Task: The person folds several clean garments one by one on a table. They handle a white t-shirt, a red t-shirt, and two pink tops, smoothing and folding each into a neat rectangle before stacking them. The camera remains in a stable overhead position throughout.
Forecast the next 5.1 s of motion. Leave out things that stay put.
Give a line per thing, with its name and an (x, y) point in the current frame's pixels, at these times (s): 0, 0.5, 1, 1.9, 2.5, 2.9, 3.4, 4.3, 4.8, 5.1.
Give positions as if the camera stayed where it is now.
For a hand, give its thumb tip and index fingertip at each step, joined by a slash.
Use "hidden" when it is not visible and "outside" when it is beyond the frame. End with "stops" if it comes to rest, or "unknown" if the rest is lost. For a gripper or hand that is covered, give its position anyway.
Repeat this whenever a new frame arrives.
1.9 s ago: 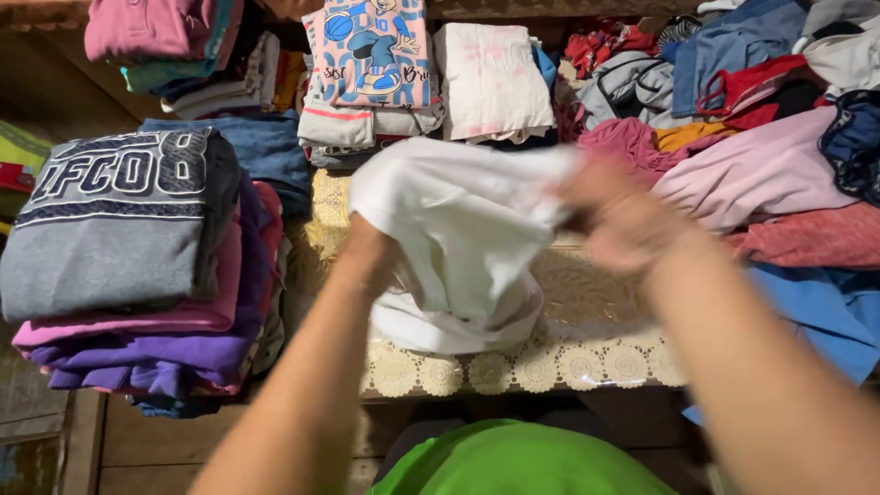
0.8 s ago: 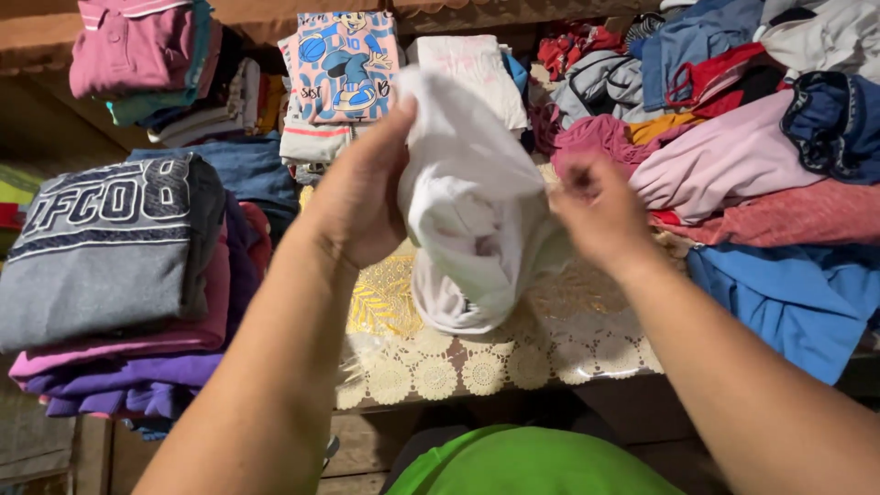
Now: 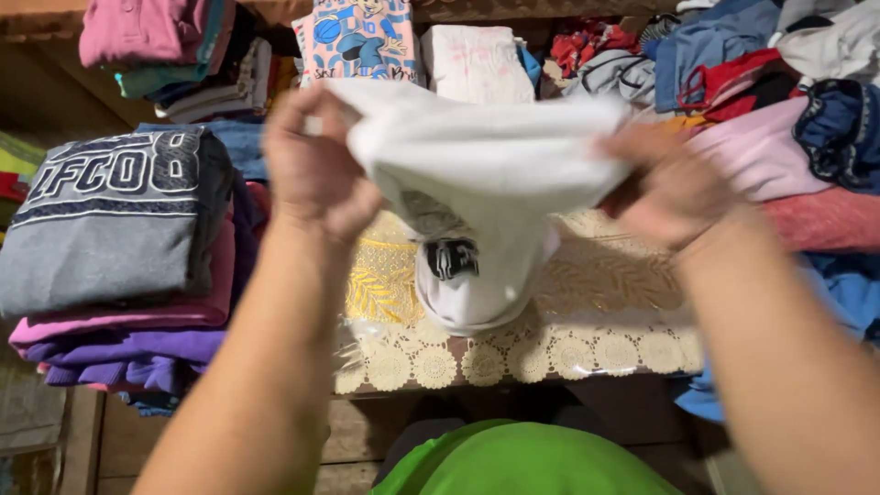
white t-shirt with black print: (478, 193) (452, 234) (418, 190) (500, 280) (507, 279) (474, 262) (467, 246) (538, 266) (505, 255) (506, 258)
left hand: (322, 86)/(381, 71) (437, 143)/(440, 125) (368, 61)/(394, 89) (343, 374)/(349, 354) (441, 196)/(408, 195) (338, 201)/(326, 173) (356, 201)/(329, 185) (596, 199)/(553, 184) (529, 141)/(519, 147) (531, 180)/(517, 164)
right hand: (593, 141)/(555, 111) (551, 104)/(544, 120) (498, 253)/(488, 267) (640, 319)/(630, 328) (562, 210)/(579, 205) (643, 181)/(618, 176) (585, 243)/(598, 227) (637, 313)/(644, 300) (639, 362)/(633, 355) (635, 344)/(630, 339)

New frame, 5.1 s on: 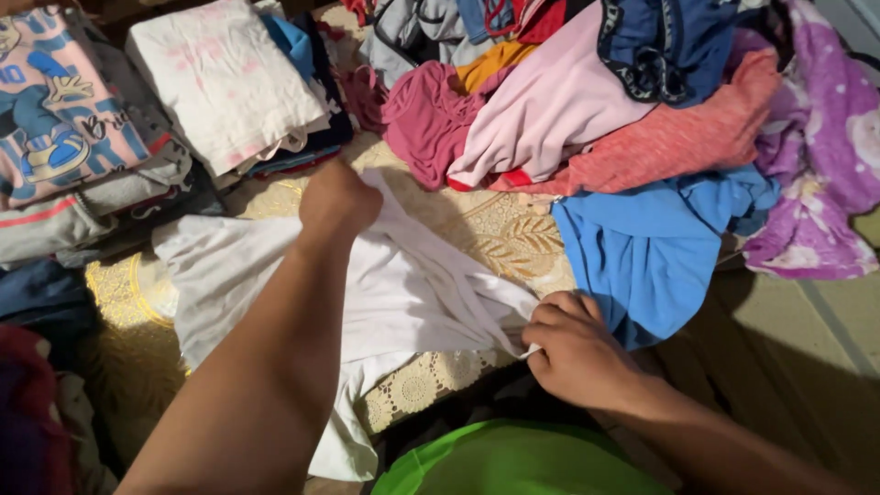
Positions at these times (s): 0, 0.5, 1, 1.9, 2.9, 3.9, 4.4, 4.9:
white t-shirt with black print: (371, 296) (358, 287) (339, 300) (335, 305) (288, 310) (281, 319) (360, 323) (347, 312)
left hand: (365, 188)/(343, 168) (315, 166)/(312, 159) (184, 412)/(172, 421) (168, 277)/(155, 259) (382, 368)/(347, 306) (413, 302)/(437, 274) (375, 119)/(375, 115) (340, 304)/(319, 264)
right hand: (537, 352)/(532, 346) (529, 298)/(533, 276) (488, 264)/(494, 262) (428, 163)/(417, 155) (445, 204)/(453, 215) (485, 337)/(469, 339) (510, 392)/(499, 385) (525, 337)/(535, 357)

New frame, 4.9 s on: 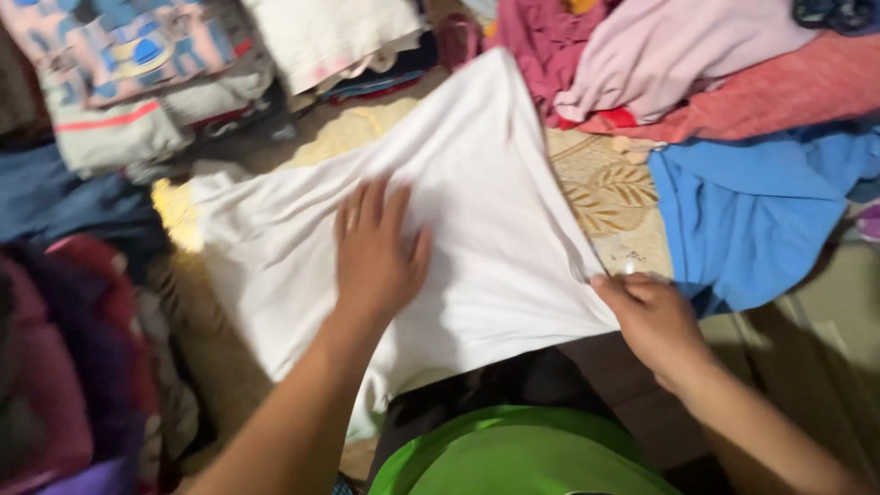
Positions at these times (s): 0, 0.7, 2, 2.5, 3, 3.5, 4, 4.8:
white t-shirt with black print: (419, 247) (398, 272) (399, 292) (415, 267) (390, 247) (362, 214) (346, 259) (357, 271)
left hand: (420, 234)/(403, 190) (186, 286)/(172, 278) (123, 226)/(129, 224) (212, 227)/(208, 234) (162, 193)/(165, 198) (260, 304)/(213, 293) (253, 396)/(245, 391) (252, 412)/(226, 401)
right hand: (606, 285)/(612, 307) (497, 210)/(501, 164) (279, 208)/(294, 236) (445, 134)/(432, 88) (488, 71)/(500, 77) (525, 190)/(545, 189) (538, 211)/(541, 211) (547, 228)/(562, 222)

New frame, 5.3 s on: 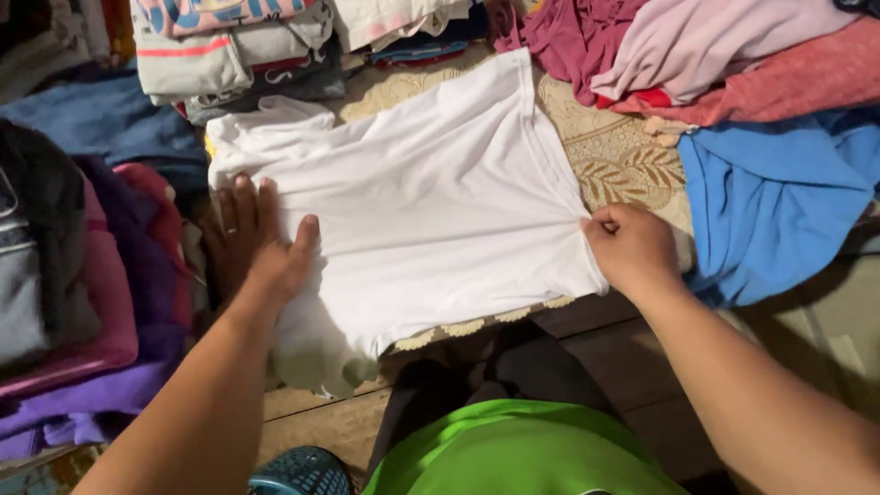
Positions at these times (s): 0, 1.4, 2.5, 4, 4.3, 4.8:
white t-shirt with black print: (406, 220) (429, 224) (423, 200) (413, 200) (413, 205) (408, 223)
left hand: (312, 225)/(262, 180) (317, 393)/(323, 368) (303, 289)/(293, 274) (226, 266)/(242, 259) (263, 310)/(264, 309) (317, 312)/(296, 285)
right hand: (587, 221)/(596, 222) (625, 302)/(603, 286) (589, 174)/(594, 169) (654, 177)/(650, 169) (583, 237)/(607, 222) (552, 234)/(558, 188)

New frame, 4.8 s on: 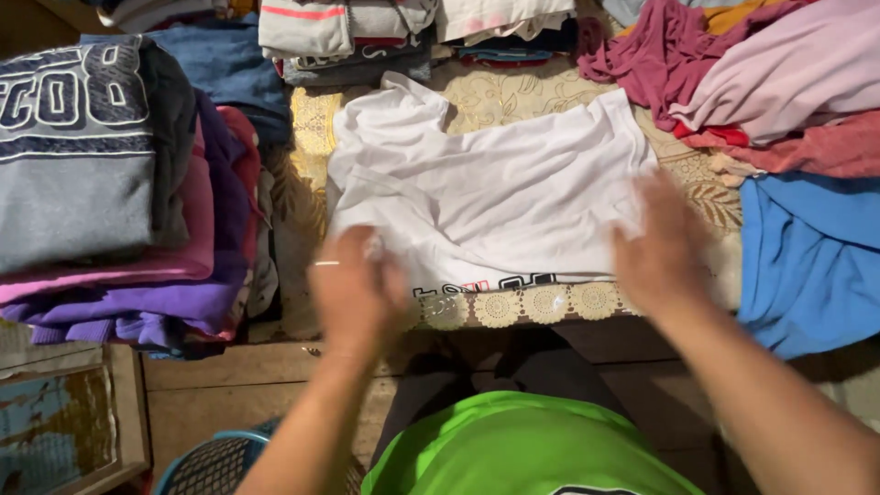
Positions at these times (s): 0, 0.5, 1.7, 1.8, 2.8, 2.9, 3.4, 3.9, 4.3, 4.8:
white t-shirt with black print: (488, 197) (485, 206) (493, 203) (494, 198) (548, 13) (518, 25) outside (496, 213) (508, 218) (498, 189)
left hand: (384, 264)/(369, 236) (355, 228)/(313, 211) (347, 183)/(340, 185) (364, 179)/(348, 182) outside outside outside (360, 339)/(376, 327) (340, 205)/(349, 204) (342, 69)/(338, 83)
right hand: (616, 236)/(631, 193) (622, 219)/(639, 211) (692, 175)/(693, 173) (662, 183)/(671, 186) outside outside outside (700, 300)/(704, 283) (690, 223)/(698, 221) (623, 73)/(630, 60)

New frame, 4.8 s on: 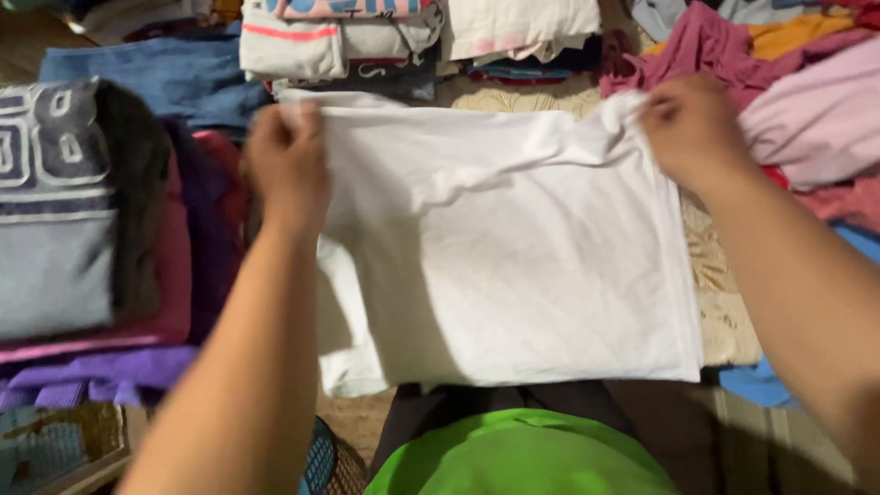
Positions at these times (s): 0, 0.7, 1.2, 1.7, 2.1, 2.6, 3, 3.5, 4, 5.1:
white t-shirt with black print: (495, 247) (490, 257) (489, 236) (487, 235) (472, 238) (508, 232) (535, 219) (521, 220) (498, 222) (498, 204)
left hand: (312, 111)/(309, 124) (333, 142)/(330, 135) (289, 86)/(258, 64) (395, 165)/(364, 118) (476, 187)/(476, 147) (587, 106)/(578, 94) (610, 70)/(612, 52) (460, 274)/(457, 241) (326, 327)/(338, 314) (339, 247)/(324, 236)
right hand: (647, 111)/(655, 95) (636, 126)/(634, 127) (654, 66)/(687, 49) (604, 221)/(643, 164) (569, 191)/(585, 142) (594, 230)/(620, 178) (605, 218)/(626, 165) (652, 387)/(650, 328) (701, 290)/(706, 280) (418, 254)/(430, 263)

